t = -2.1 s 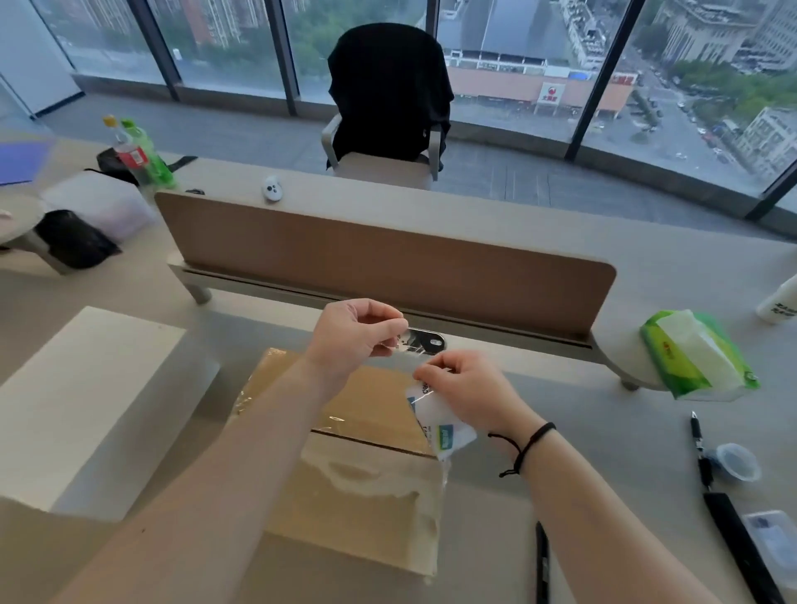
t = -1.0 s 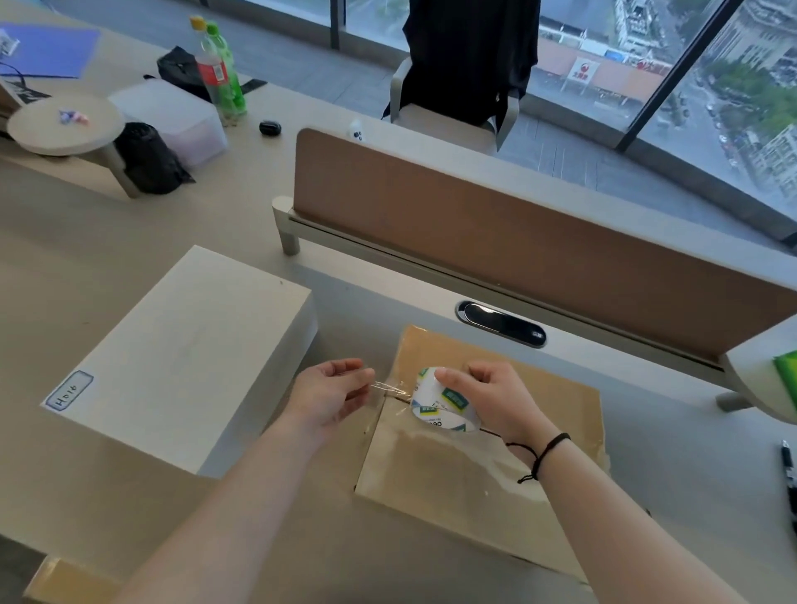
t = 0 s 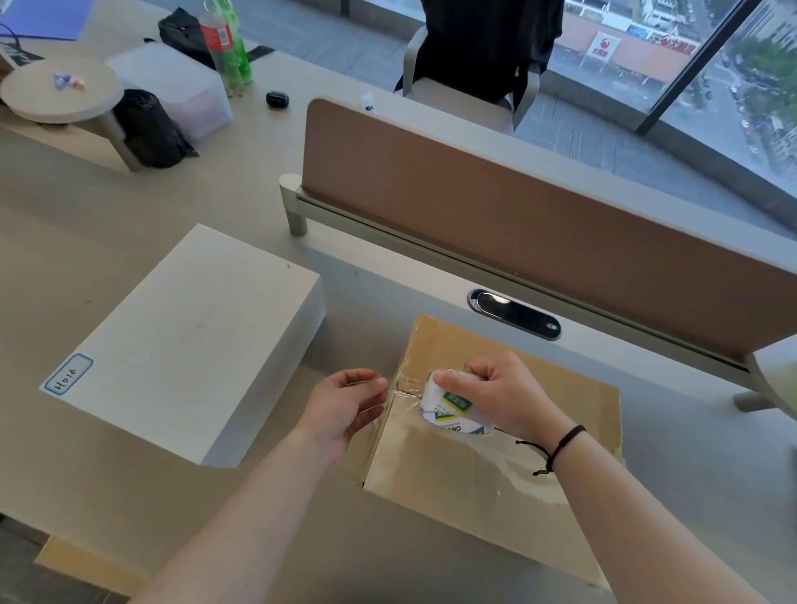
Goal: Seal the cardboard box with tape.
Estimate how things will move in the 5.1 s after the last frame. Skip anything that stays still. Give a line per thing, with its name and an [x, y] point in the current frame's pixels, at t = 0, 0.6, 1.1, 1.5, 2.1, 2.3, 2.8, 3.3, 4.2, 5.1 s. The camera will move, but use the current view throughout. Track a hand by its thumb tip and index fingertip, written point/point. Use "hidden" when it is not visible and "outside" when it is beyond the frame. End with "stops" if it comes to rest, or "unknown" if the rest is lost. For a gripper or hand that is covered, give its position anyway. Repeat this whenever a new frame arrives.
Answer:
roll of clear tape: [455, 403] [454, 402] [453, 403] [488, 410] [508, 425] [516, 426] [554, 435] [600, 454] [646, 464] [677, 499]
left hand: [386, 386]/[374, 377] [387, 384]/[408, 394] [401, 365]/[409, 381] [399, 368]/[402, 374] [395, 371]/[411, 391] [397, 371]/[415, 399] [403, 365]/[417, 395] [402, 367]/[408, 396] [405, 366]/[407, 396] [519, 440]/[472, 367]
right hand: [436, 377]/[487, 394] [434, 377]/[478, 392] [447, 373]/[491, 407] [462, 380]/[514, 399] [495, 387]/[544, 419] [495, 387]/[553, 412] [558, 404]/[572, 438] [561, 414]/[628, 438] [653, 432]/[653, 461] [633, 460]/[699, 481]

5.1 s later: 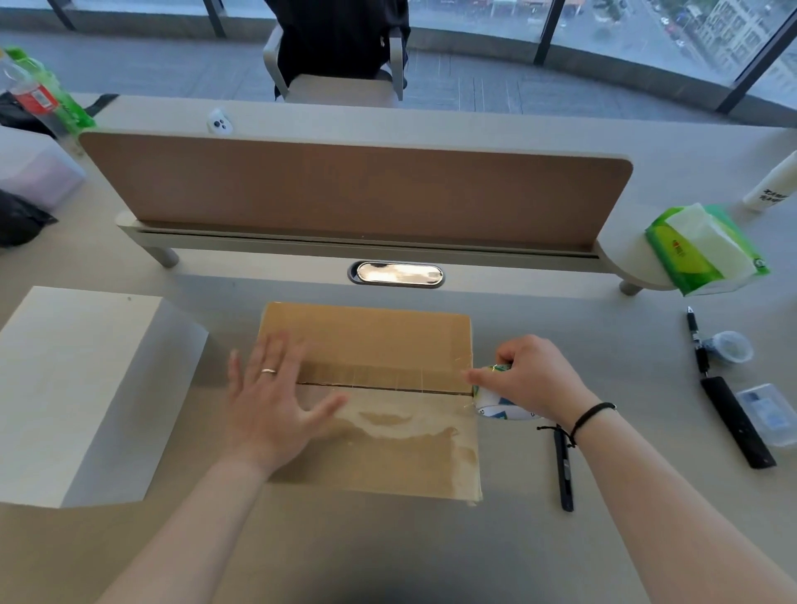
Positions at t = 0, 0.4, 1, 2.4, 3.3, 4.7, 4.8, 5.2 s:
roll of clear tape: [504, 395] [504, 395] [506, 394] [504, 396] [503, 397] [525, 404] [529, 404] [523, 415]
left hand: [343, 389]/[306, 337] [405, 432]/[369, 335] [406, 433]/[369, 334] [366, 395]/[337, 336] [403, 382]/[364, 332] [521, 422]/[509, 373] [529, 418]/[518, 374] [522, 402]/[510, 397]
right hand: [465, 373]/[519, 373] [470, 377]/[521, 380] [478, 381]/[522, 381] [479, 380]/[519, 387] [475, 378]/[515, 389] [506, 385]/[549, 393] [510, 386]/[547, 398] [553, 413]/[565, 426]

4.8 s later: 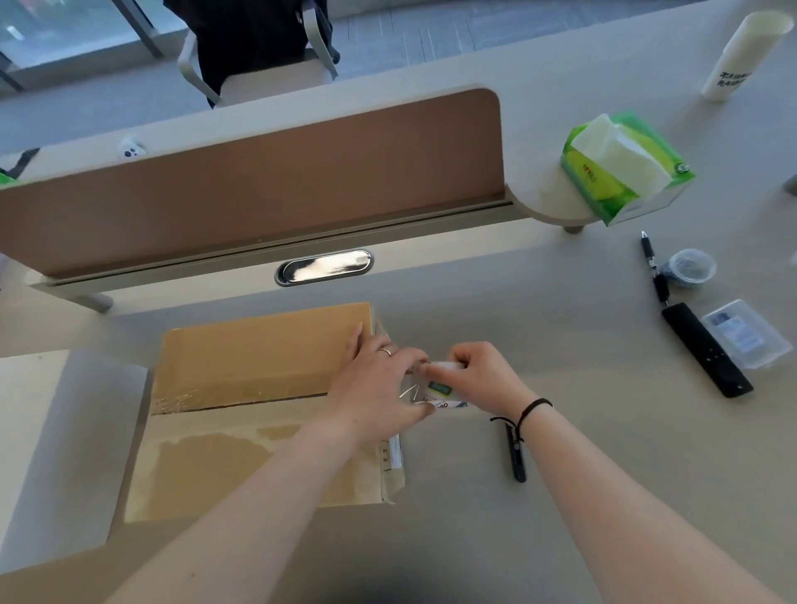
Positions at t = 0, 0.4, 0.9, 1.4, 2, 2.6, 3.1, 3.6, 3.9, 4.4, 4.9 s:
roll of clear tape: [442, 385] [440, 397] [428, 403] [448, 387] [453, 388] [451, 392] [484, 351] [470, 310] [431, 280] [433, 289] [431, 290]
slim black utility knife: [516, 448] [516, 448] [506, 411] [480, 437] [401, 388] [427, 422] [445, 444] [450, 428] [468, 458] stops
left hand: [439, 401]/[429, 355] [436, 383]/[426, 380] [445, 392]/[410, 390] [454, 372]/[429, 377] [459, 376]/[431, 379] [455, 380]/[436, 382] [476, 349]/[465, 358] [447, 325]/[442, 323] [416, 297]/[409, 300] [413, 306]/[415, 306] [412, 311]/[414, 307]
right hand: [418, 370]/[462, 374] [488, 384]/[504, 395] [509, 420]/[519, 420] [458, 436]/[472, 452] [401, 398]/[400, 409] [410, 421]/[406, 415] [443, 445]/[448, 470] [440, 414]/[450, 420] [354, 400]/[373, 358] [354, 415]/[375, 357] [371, 418]/[377, 377]

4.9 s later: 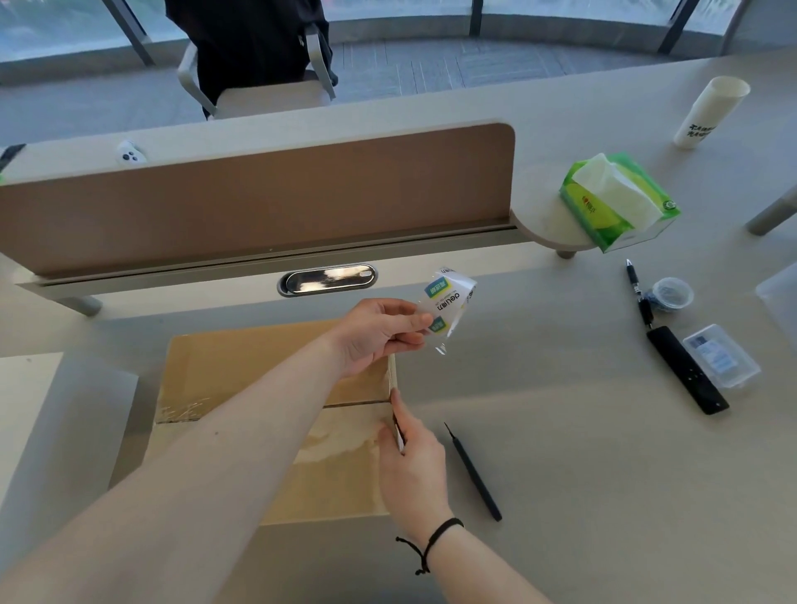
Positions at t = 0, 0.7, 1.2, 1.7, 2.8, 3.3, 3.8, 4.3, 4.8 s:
roll of clear tape: [447, 304] [463, 320] [431, 385] [454, 373] [541, 302] [535, 299] [548, 288] [556, 267] [556, 267]
left hand: [429, 323]/[429, 320] [439, 335]/[435, 316] [420, 372]/[436, 342] [441, 339]/[436, 337] [561, 225]/[561, 238] [560, 231]/[570, 235] [548, 251]/[559, 250] [510, 288]/[524, 270] [347, 356]/[352, 320]
right hand: [387, 427]/[391, 386] [463, 334]/[499, 299] [411, 380]/[431, 350] [449, 344]/[455, 339] [566, 256]/[559, 281] [558, 257]/[550, 274] [560, 265]/[567, 280] [563, 298]/[575, 298] [354, 363]/[366, 332]

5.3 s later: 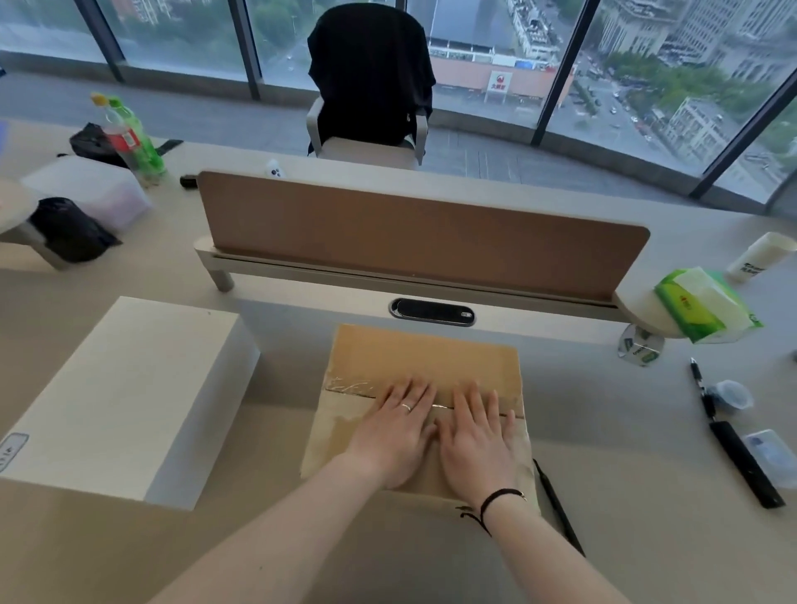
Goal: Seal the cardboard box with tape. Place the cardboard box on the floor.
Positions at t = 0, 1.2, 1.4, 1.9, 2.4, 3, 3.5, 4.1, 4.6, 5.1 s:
brown cardboard box: [421, 411] [421, 411] [421, 411] [421, 411] [410, 417] [409, 418] [404, 433] [499, 492] outside outside
left hand: [433, 416]/[431, 377] [376, 431]/[371, 382] [394, 423]/[379, 377] [405, 404]/[387, 358] [357, 366]/[328, 360] [356, 369]/[344, 366] [353, 390]/[345, 394] [461, 445]/[449, 438] outside unknown
right hand: [447, 412]/[460, 382] [455, 425]/[455, 402] [462, 411]/[465, 409] [448, 408]/[474, 367] [466, 373]/[478, 390] [471, 380]/[478, 393] [472, 409]/[478, 405] [594, 520]/[596, 500] outside unknown

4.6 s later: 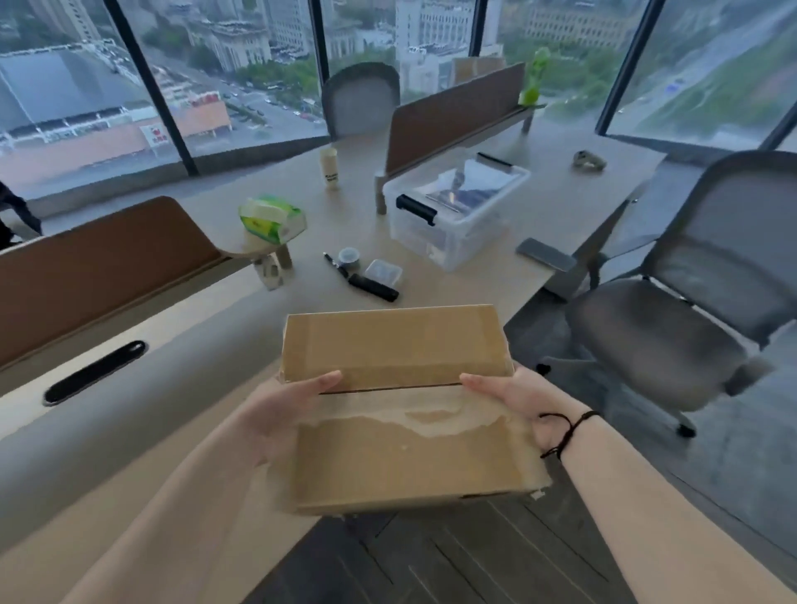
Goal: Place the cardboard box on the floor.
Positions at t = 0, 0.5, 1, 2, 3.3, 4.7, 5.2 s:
brown cardboard box: [401, 405] [669, 415] outside outside outside outside outside
left hand: [346, 374]/[338, 370] [651, 364]/[610, 359] outside outside outside outside outside
right hand: [461, 380]/[467, 367] [777, 425]/[767, 426] outside outside outside outside outside

